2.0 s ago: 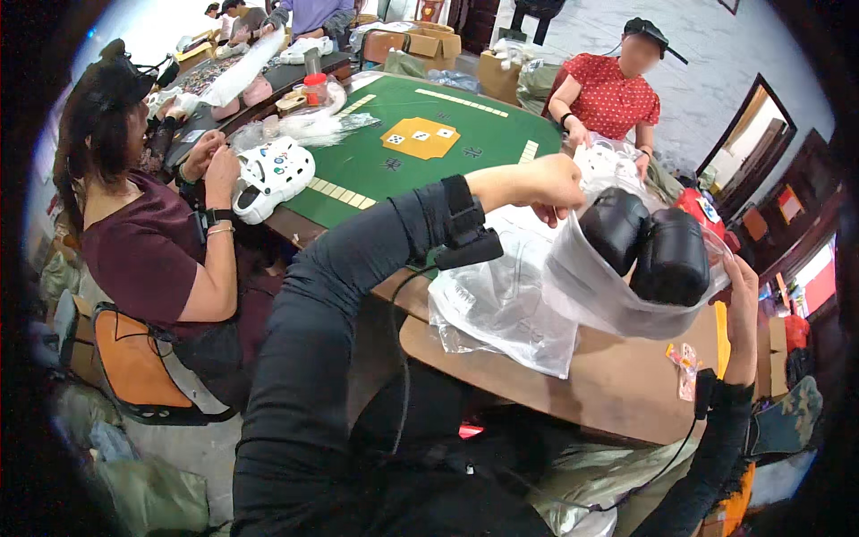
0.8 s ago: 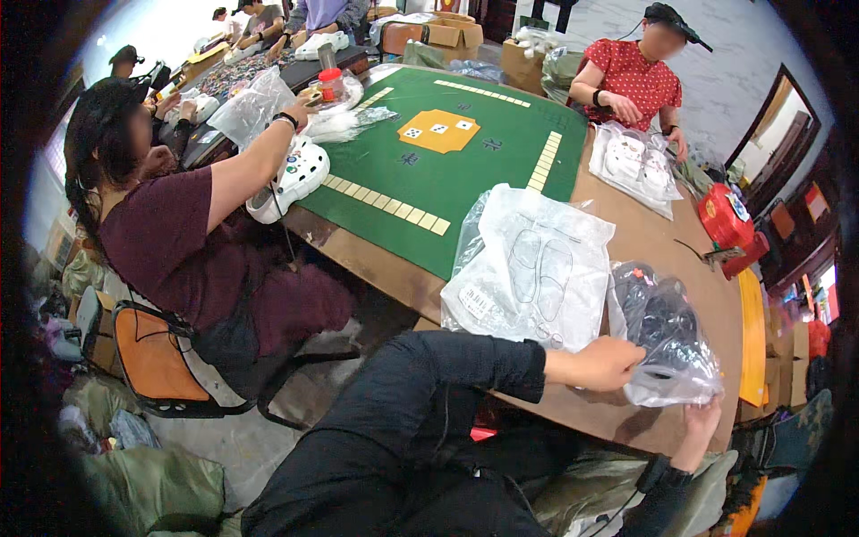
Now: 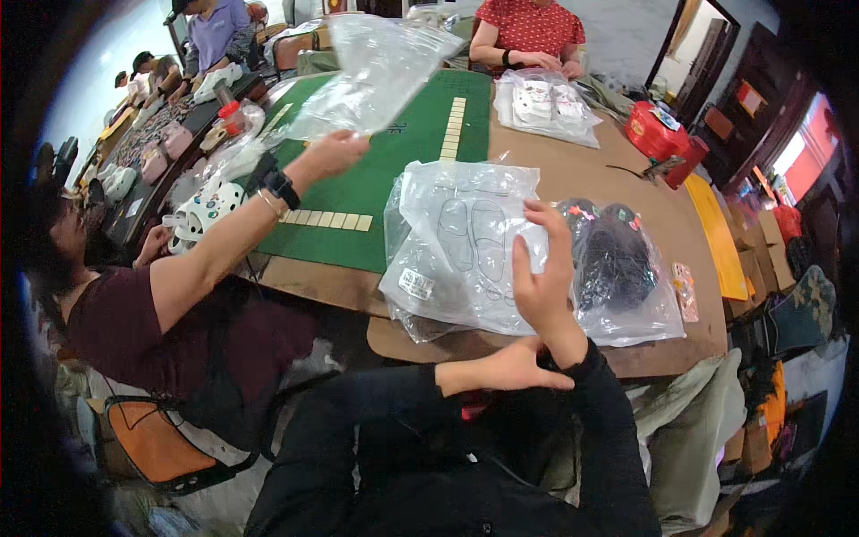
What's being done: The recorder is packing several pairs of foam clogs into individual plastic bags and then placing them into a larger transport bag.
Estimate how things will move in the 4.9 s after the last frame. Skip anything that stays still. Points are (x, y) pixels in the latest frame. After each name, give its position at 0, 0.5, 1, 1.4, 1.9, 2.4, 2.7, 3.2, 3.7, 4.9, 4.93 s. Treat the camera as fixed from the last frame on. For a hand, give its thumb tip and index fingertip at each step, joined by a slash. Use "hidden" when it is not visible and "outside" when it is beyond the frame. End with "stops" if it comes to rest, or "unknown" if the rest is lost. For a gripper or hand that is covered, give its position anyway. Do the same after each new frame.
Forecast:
black clogs in plastic bag: (615, 268) (615, 268) (615, 268) (615, 268) (615, 268) (615, 268) (615, 268) (615, 268) (615, 268) (696, 315) (706, 328)
printed translucent plastic shoe bag: (376, 77) (459, 162) (470, 154) (458, 148) (479, 246) (465, 258) (468, 258) (467, 265) (461, 233) (482, 242) (482, 242)
left hand: (566, 387)/(564, 347) (510, 327)/(507, 306) (482, 333)/(480, 301) (485, 330)/(481, 295) (477, 332)/(473, 312) (480, 384)/(498, 372) (442, 297)/(444, 273) (438, 286)/(441, 254) (443, 311)/(442, 277) (535, 419)/(558, 401) (540, 420)/(566, 399)
right hand: (518, 247)/(528, 216) (467, 248)/(456, 228) (489, 228)/(488, 212) (515, 182)/(526, 159) (405, 267)/(409, 272) (406, 292)/(402, 292) (448, 306)/(444, 283) (472, 337)/(470, 322) (454, 308)/(468, 284) (721, 322)/(725, 308) (737, 341)/(735, 327)

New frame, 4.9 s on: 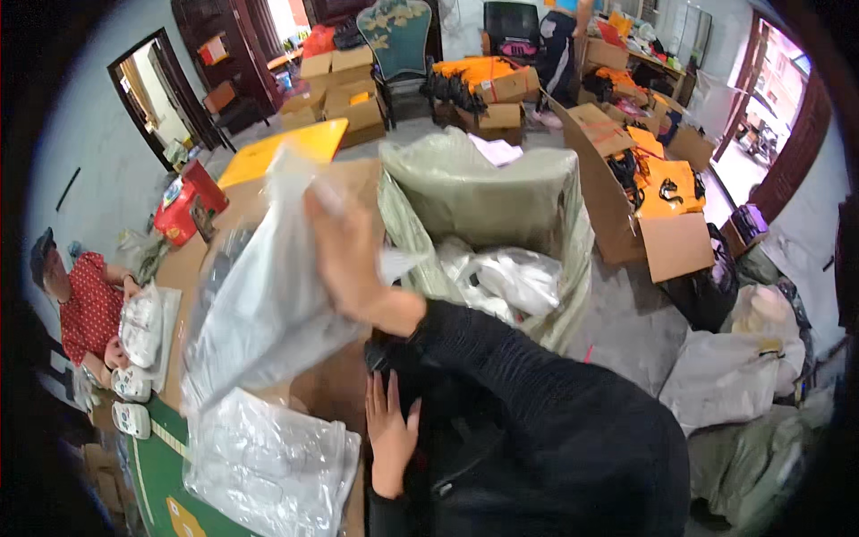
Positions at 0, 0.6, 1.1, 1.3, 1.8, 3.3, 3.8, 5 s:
black clogs in plastic bag: (268, 289) (511, 234) (485, 256) (486, 265) (474, 271) hidden (476, 300) hidden
left hand: (416, 402)/(394, 378) (475, 369)/(475, 368) (473, 368)/(486, 352) (475, 363)/(484, 352) (464, 364)/(467, 354) (328, 489)/(303, 491) (330, 487)/(300, 490) (332, 481)/(302, 480)
right hand: (306, 212)/(299, 208) (515, 206)/(513, 197) (431, 296)/(429, 284) (446, 329)/(443, 318) (439, 335)/(435, 324) (300, 425)/(269, 407) (330, 455)/(295, 433) (344, 438)/(307, 439)

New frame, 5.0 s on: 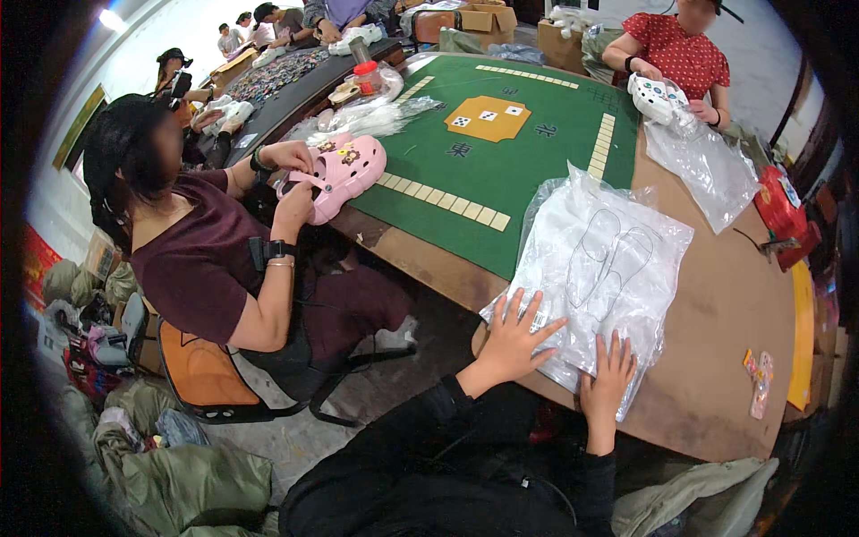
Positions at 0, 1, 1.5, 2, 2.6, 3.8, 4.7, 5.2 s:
right hand: (587, 374)/(602, 338) (583, 375)/(600, 338) (585, 375)/(601, 338) (585, 376)/(601, 338) (583, 381)/(597, 342) (593, 391)/(608, 352) (581, 383)/(596, 344) (581, 382)/(596, 344)

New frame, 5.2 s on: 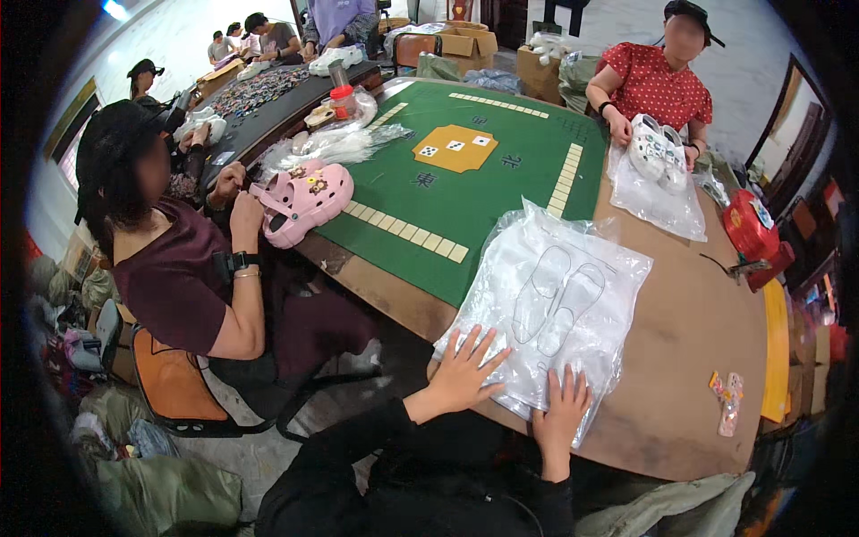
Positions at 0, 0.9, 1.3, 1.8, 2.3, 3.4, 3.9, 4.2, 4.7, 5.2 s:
pair of pink clogs with charms: (306, 200) (306, 200) (306, 200) (302, 187) (421, 172) (505, 306) (473, 319) (475, 321) (477, 316) (472, 298)
left hand: (502, 387)/(510, 350) (502, 388)/(510, 348) (369, 220)/(344, 202) (322, 176)/(304, 171) (419, 184)/(409, 156) (492, 304)/(499, 281) (459, 320)/(476, 299) (471, 315)/(481, 299) (477, 294)/(472, 295) (471, 265)/(482, 258)

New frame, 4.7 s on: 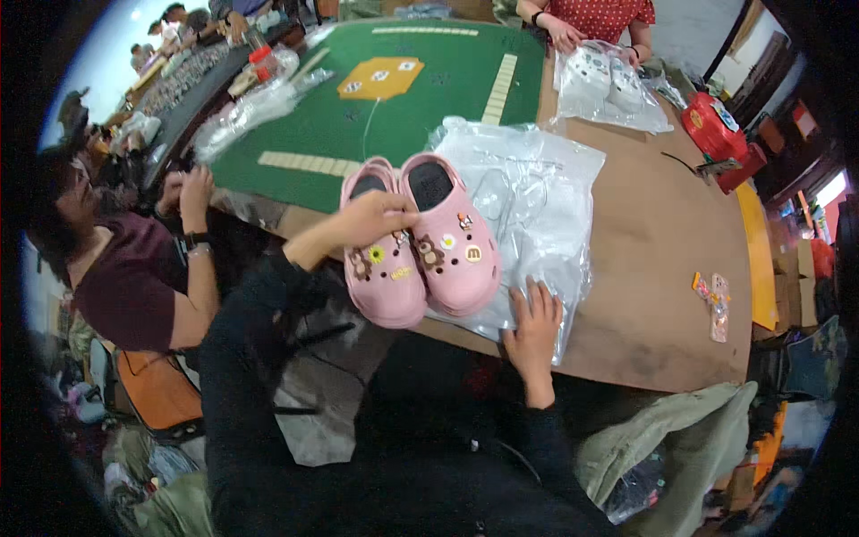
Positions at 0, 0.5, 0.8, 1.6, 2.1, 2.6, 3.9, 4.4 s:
pair of pink clogs with charms: (419, 244) (405, 226) (416, 193) (416, 201) stops
left hand: (411, 220)/(408, 222) (393, 189)/(405, 179) (416, 154)/(431, 154) (285, 519)/outside (217, 452)/(204, 447) (456, 198)/(521, 158) unknown

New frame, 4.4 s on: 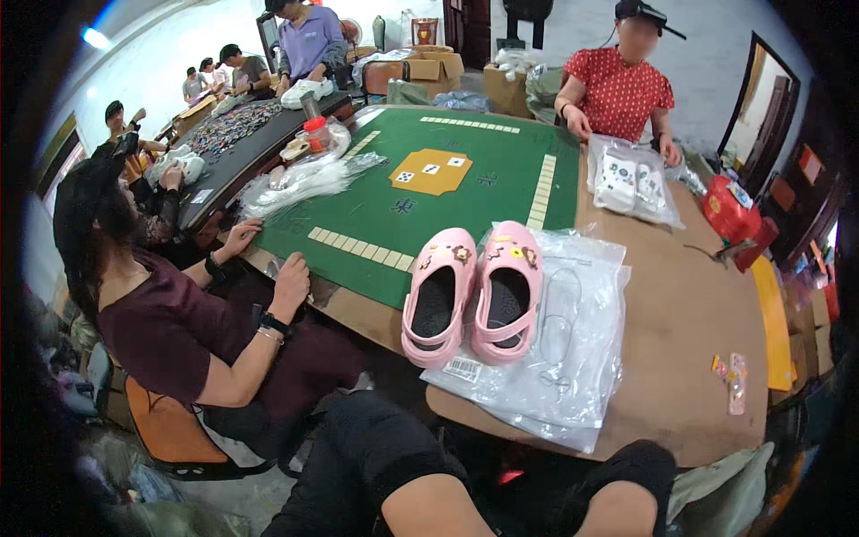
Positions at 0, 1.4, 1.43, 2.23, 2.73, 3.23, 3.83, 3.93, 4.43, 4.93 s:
printed translucent plastic shoe bag: (561, 336) (561, 336) (561, 336) (561, 336) (561, 336) (561, 336) (561, 336) (561, 336) (522, 307) (529, 312)
pair of pink clogs with charms: (474, 293) (474, 293) (474, 293) (474, 290) (494, 295) (587, 388) (573, 426) (559, 434) (548, 453) (528, 459)
left hand: outside (541, 442)/(560, 415) (542, 441)/(559, 414) (538, 441)/(553, 416) (538, 436)/(543, 423) (553, 402)/(567, 388) (527, 425)/(551, 403) (524, 421)/(544, 403) (486, 388)/(505, 368) (503, 367)/(521, 352)
right hand: outside (476, 510)/(437, 463) (453, 474)/(422, 416) (448, 301)/(476, 293) (525, 287)/(526, 287) (625, 425)/(621, 410) (618, 461)/(610, 454) (613, 466)/(605, 461) (596, 483)/(588, 480) (588, 482)/(580, 477)

